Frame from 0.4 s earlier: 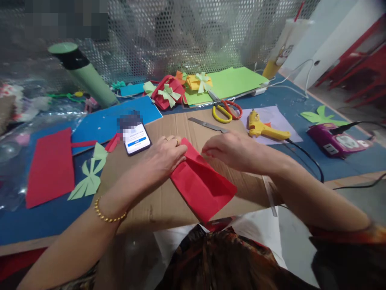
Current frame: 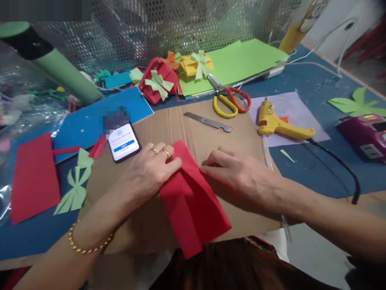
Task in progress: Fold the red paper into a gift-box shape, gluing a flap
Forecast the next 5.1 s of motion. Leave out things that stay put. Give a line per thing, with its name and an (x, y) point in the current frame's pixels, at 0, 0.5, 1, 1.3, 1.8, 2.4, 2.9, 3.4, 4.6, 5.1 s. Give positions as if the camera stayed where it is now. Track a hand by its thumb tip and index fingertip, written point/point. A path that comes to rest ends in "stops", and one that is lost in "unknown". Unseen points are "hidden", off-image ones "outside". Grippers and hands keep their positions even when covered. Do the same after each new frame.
folded red paper sheet: (193, 200) (187, 199) (188, 198) (187, 200) (185, 201) (185, 190) (190, 188) (189, 186) (189, 197) (191, 196)
left hand: (172, 159)/(172, 168) (170, 161)/(169, 169) (181, 166)/(179, 173) (183, 163)/(185, 169) (188, 159)/(185, 170) (181, 160)/(182, 168) (165, 161)/(179, 170) (175, 160)/(177, 164) (160, 189)/(174, 184) (162, 188)/(164, 189)
right hand: (208, 177)/(204, 179) (204, 179)/(203, 179) (204, 180)/(202, 179) (204, 179)/(204, 180) (205, 177)/(201, 178) (210, 164)/(189, 161) (191, 165)/(188, 172) (193, 162)/(190, 171) (186, 165)/(173, 173) (189, 158)/(179, 170)

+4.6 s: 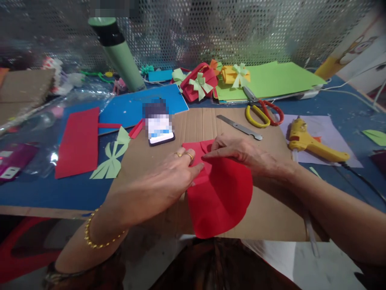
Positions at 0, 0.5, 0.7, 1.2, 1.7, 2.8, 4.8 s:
left hand: (191, 176)/(200, 175) (187, 177)/(188, 178) unknown
right hand: (217, 159)/(202, 164) (221, 154)/(208, 163) (224, 154)/(207, 164) (222, 158)/(204, 168) (218, 165)/(205, 169) (217, 180)/(208, 180) (226, 170)/(226, 176)

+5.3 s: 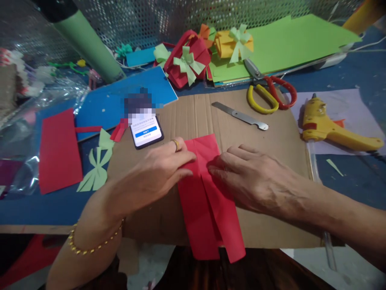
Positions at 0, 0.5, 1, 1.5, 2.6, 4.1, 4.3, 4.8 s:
folded red paper sheet: (207, 199) (209, 198) (210, 200) (208, 199) (208, 196) (206, 191) (213, 190) (223, 183)
left hand: (188, 163)/(193, 168) (196, 153)/(195, 158) (197, 155)/(192, 164) (197, 158)/(193, 169) (195, 152)/(195, 159) (195, 154)/(193, 154) (197, 153)/(195, 151) (196, 153)/(195, 151)
right hand: (219, 178)/(215, 178) (228, 172)/(221, 174) (226, 173)/(225, 179) (223, 160)/(219, 163) (215, 161)/(202, 160) (216, 161)/(202, 153) (221, 167)/(203, 166) (220, 171)/(220, 171)

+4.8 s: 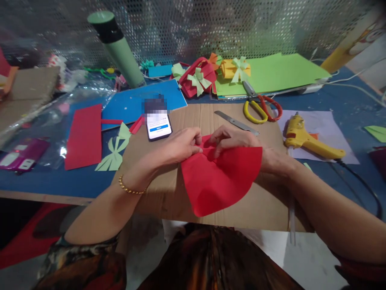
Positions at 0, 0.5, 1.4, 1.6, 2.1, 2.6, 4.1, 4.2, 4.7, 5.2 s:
folded red paper sheet: (218, 174) (214, 174) (212, 184) (215, 184) (207, 186) (208, 186) (209, 189) stops
left hand: (198, 149)/(198, 147) (198, 149)/(196, 146) (184, 157)/(187, 168) (185, 156)/(189, 168) (190, 156)/(191, 166) (189, 155)/(192, 164) (195, 146)/(202, 148) (193, 147)/(202, 151) (191, 145)/(201, 146) (190, 148)/(198, 158)
right hand: (216, 161)/(217, 163) (205, 153)/(215, 156) (210, 155)/(206, 161) (211, 154)/(205, 161) (214, 152)/(203, 160) (211, 157)/(202, 165) (212, 152)/(204, 160) stops

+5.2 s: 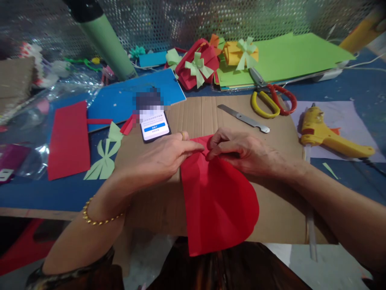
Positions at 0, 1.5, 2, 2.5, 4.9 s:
left hand: (192, 150)/(201, 160) (185, 163)/(193, 173) (189, 161)/(204, 167) (189, 159)/(202, 167) (190, 162)/(194, 178)

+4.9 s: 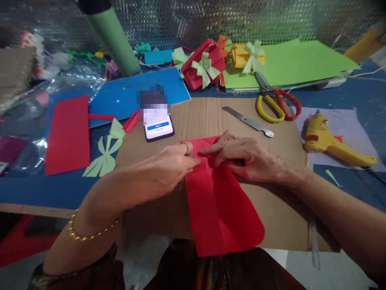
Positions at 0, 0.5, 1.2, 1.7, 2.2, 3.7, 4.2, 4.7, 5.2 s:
folded red paper sheet: (219, 200) (218, 198) (209, 195) (209, 194) (209, 190) (220, 196) (221, 196) (217, 197) (216, 194)
left hand: (195, 163)/(197, 179) (191, 164)/(190, 174) (206, 173)/(197, 170) (202, 176)/(195, 167) (186, 167)/(185, 164) (189, 162)/(191, 161) (190, 163)/(191, 159) (190, 163)/(192, 160) (187, 164)/(190, 161)
right hand: (224, 159)/(216, 171) (225, 158)/(214, 170) (222, 160)/(213, 168) (222, 161)/(218, 170) (222, 159)/(215, 169) (222, 160)/(213, 172) (220, 161)/(209, 172) stops

